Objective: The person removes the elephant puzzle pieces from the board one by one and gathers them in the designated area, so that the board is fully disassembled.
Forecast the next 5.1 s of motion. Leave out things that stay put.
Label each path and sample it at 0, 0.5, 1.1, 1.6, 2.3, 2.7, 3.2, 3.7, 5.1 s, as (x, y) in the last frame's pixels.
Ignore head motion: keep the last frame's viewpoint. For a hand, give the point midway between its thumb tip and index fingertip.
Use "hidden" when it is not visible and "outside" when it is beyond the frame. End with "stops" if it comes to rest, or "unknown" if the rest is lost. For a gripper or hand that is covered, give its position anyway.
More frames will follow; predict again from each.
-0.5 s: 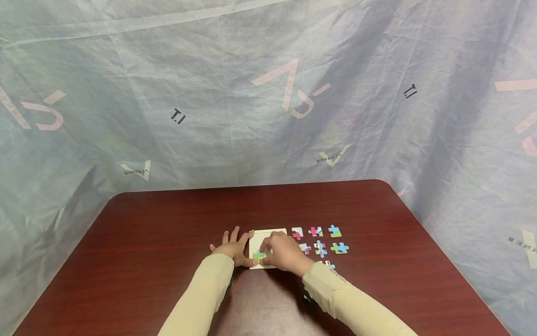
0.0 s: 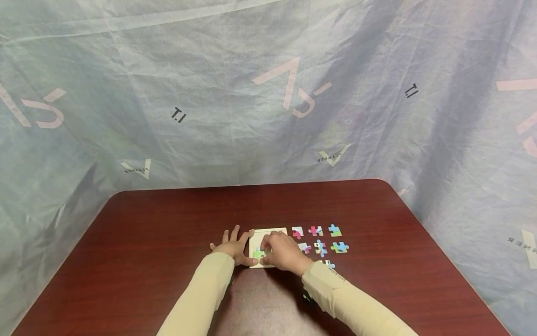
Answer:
green puzzle piece: (258, 255) (265, 254) (272, 251) (273, 251) (289, 248) (302, 248) (318, 250) (332, 251) (346, 264)
right hand: (266, 258) (273, 256) (278, 254) (278, 254) (296, 250) (309, 251) (323, 251) (337, 254) (349, 253)

